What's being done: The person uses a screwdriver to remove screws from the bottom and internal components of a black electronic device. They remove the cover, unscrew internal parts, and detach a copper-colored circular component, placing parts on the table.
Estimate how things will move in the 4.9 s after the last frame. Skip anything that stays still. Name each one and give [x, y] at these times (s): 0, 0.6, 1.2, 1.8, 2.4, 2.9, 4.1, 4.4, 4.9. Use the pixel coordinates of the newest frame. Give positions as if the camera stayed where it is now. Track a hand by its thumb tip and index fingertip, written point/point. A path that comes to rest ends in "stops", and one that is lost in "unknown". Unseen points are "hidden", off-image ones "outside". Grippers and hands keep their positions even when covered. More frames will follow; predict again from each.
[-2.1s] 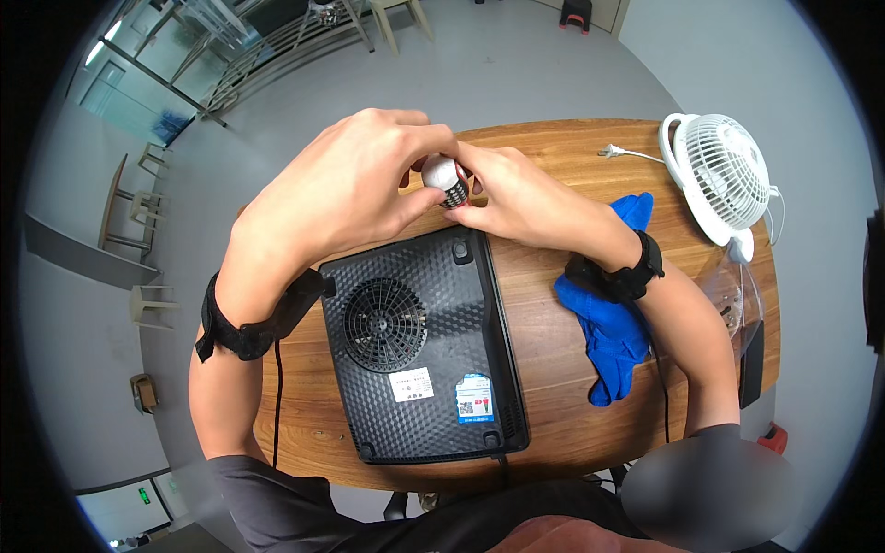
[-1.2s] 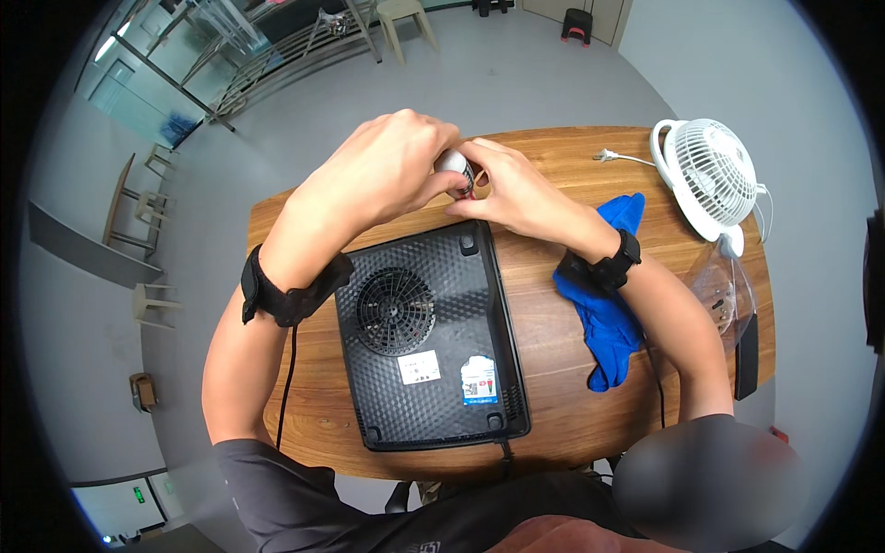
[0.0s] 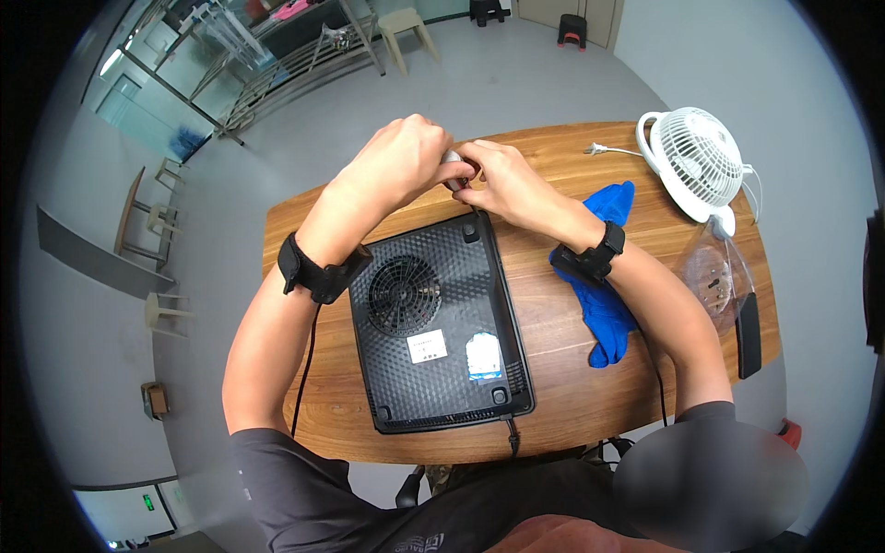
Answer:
red and white screwdriver: [455, 173] [472, 175] [471, 162] [463, 173] [465, 176] stops
left hand: [460, 171]/[436, 157] [477, 179]/[469, 158] [476, 159]/[461, 142] [469, 171]/[439, 157] [476, 165]/[433, 157] [476, 158]/[438, 150] [477, 155]/[444, 147] [477, 159]/[444, 149] [478, 162]/[442, 152]
right hand: [458, 189]/[457, 167] [465, 203]/[466, 180] [469, 191]/[471, 176] [466, 203]/[465, 183] [468, 200]/[463, 182] [467, 194]/[471, 179] stops

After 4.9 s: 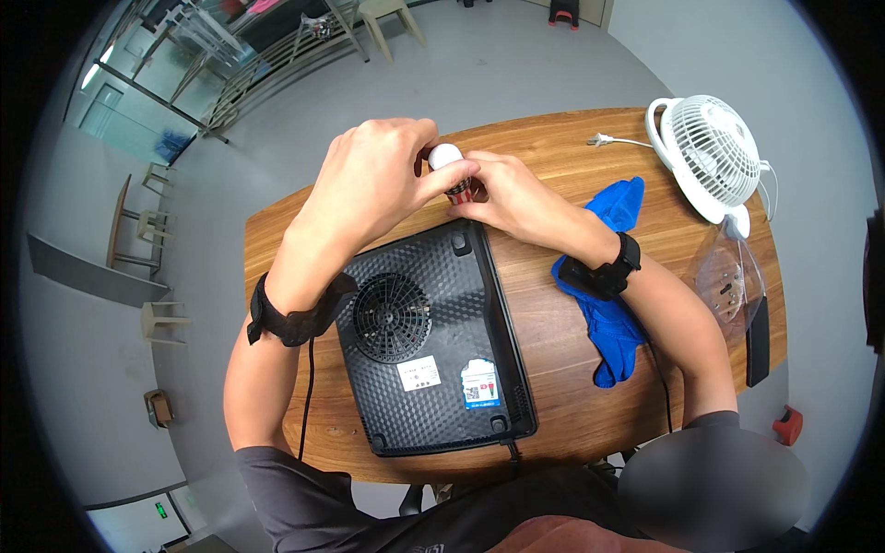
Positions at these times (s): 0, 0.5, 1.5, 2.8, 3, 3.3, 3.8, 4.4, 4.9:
red and white screwdriver: [456, 182] [445, 183] [448, 200] [441, 183] [440, 193] [436, 192] [438, 196] [435, 193] [428, 183]
left hand: [465, 170]/[421, 158] [460, 153]/[391, 168] [444, 210]/[462, 173] [445, 194]/[429, 160] [438, 204]/[430, 173] [438, 192]/[404, 170] [439, 196]/[409, 174] [441, 199]/[421, 176] [433, 187]/[416, 160]
right hand: [456, 207]/[452, 180] [456, 207]/[458, 185] [454, 226]/[451, 196] [451, 215]/[440, 186] [453, 216]/[440, 192] [446, 217]/[447, 195] [446, 221]/[444, 196] [451, 224]/[453, 206] [439, 219]/[441, 194]

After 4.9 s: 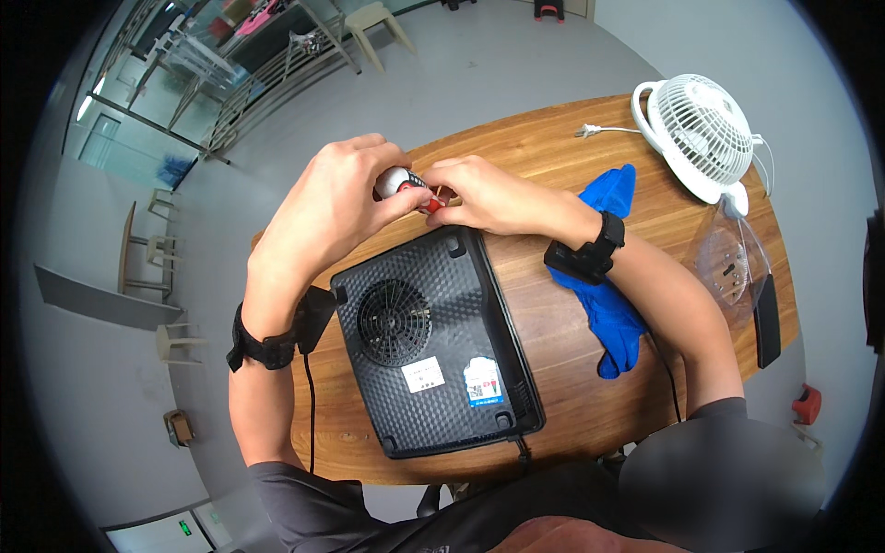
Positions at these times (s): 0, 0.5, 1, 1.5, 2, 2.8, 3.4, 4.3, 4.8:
red and white screwdriver: [415, 189] [378, 196] [273, 317] [284, 367] [306, 357] [279, 255] [290, 245] [298, 245] [300, 258]
left hand: [418, 192]/[400, 168] [359, 252]/[359, 231] [347, 345]/[338, 337] [341, 398]/[343, 390] [352, 406]/[350, 398] [266, 348]/[261, 322] [278, 257]/[263, 220] [292, 261]/[277, 235] [294, 279]/[281, 247]
right hand: [430, 223]/[430, 199] [382, 242]/[389, 210] [289, 363]/[293, 327] [297, 407]/[302, 372] [316, 402]/[322, 359] [285, 299]/[294, 267] [305, 269]/[314, 249] [318, 271]/[320, 256] [318, 277]/[316, 256]

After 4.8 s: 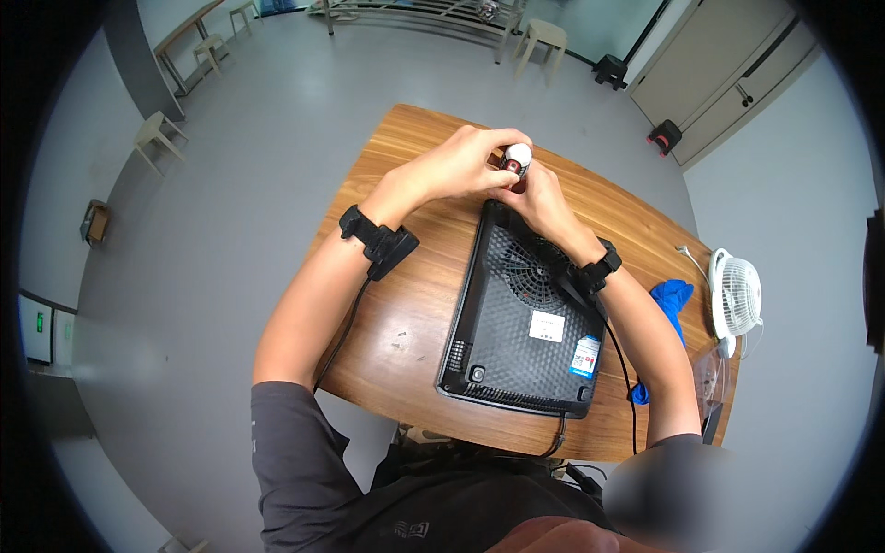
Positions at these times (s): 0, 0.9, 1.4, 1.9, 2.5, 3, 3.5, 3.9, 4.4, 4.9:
red and white screwdriver: [513, 166] [526, 161] [519, 153] [521, 161] [505, 151] [511, 156] [515, 153] [521, 154] [519, 161] [542, 158]
left hand: [514, 177]/[527, 147] [535, 155]/[541, 131] [533, 155]/[520, 132] [527, 149]/[542, 137] [518, 144]/[498, 127] [524, 155]/[524, 135] [529, 153]/[529, 128] [536, 154]/[528, 133] [532, 161]/[534, 142] [550, 153]/[538, 139]
right hand: [494, 190]/[505, 175] [506, 182]/[509, 171] [503, 169]/[510, 161] [505, 176]/[512, 160] [488, 166]/[508, 159] [500, 168]/[508, 162] [503, 171]/[508, 166] [502, 174]/[514, 162] [502, 184]/[505, 173] [508, 181]/[518, 165]

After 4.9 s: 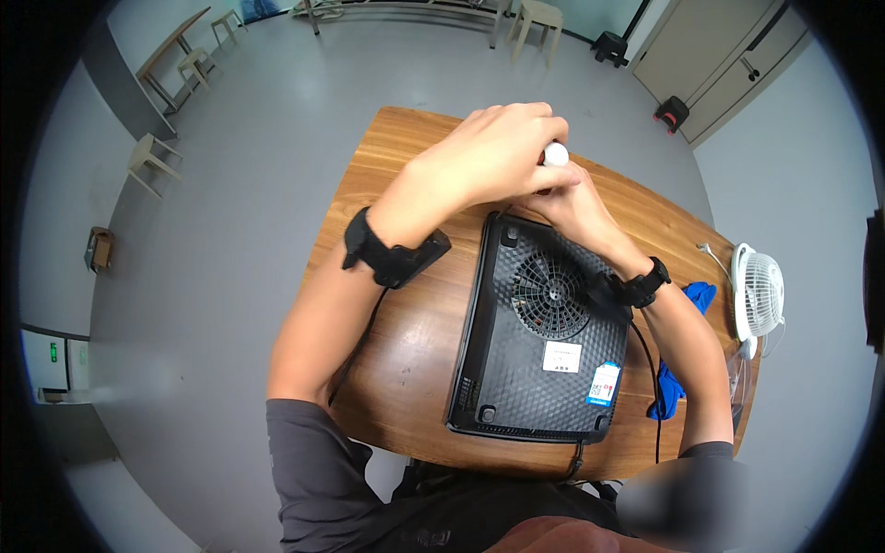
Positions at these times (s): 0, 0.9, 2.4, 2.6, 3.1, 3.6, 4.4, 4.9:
red and white screwdriver: [550, 166] [545, 165] [533, 162] [534, 162] [554, 176] [577, 190] [582, 199] [579, 200]
left hand: [561, 163]/[545, 144] [555, 174]/[532, 142] [546, 172]/[538, 140] [525, 145]/[520, 135] [487, 208]/[485, 203] [488, 209]/[482, 209] stops
right hand: [513, 194]/[523, 173] [510, 198]/[516, 180] [508, 194]/[516, 184] [514, 190]/[530, 176] [532, 200]/[545, 188] [553, 214]/[570, 200] [560, 223]/[577, 208] [558, 225]/[572, 210]

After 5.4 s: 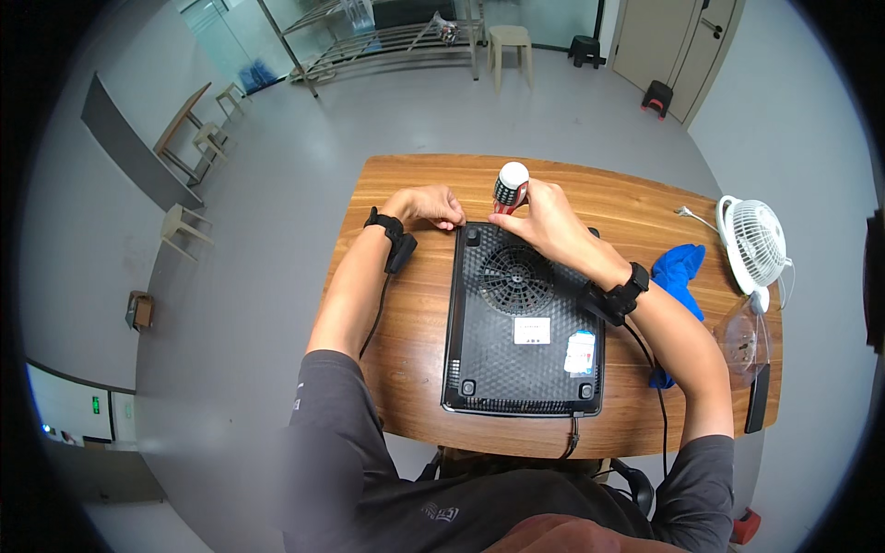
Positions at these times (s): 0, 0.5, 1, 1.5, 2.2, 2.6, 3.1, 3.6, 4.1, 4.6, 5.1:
red and white screwdriver: [507, 194] [511, 194] [513, 194] [515, 200] [593, 336] [656, 335] [640, 349] [637, 350] [641, 363] [649, 384] [649, 384]
small metal screw: [463, 224] [464, 225] [465, 225] [439, 231] hidden hidden hidden hidden hidden hidden hidden
left hand: [460, 223]/[461, 227] [459, 222]/[461, 227] [459, 222]/[462, 226] [429, 227]/[431, 232] [402, 338]/[400, 329] [404, 332]/[405, 328] [457, 338]/[439, 321] [482, 358]/[448, 317] [477, 358]/[451, 317] [468, 357]/[443, 317] [496, 323]/[461, 300]
right hand: [493, 217]/[505, 204] [494, 220]/[507, 206] [493, 221]/[506, 209] [497, 223]/[510, 204] [565, 268]/[583, 251] [627, 303]/[645, 300] [615, 315]/[633, 306] [610, 317]/[633, 307] [624, 314]/[646, 310] [599, 292]/[602, 296] [591, 252]/[585, 274]

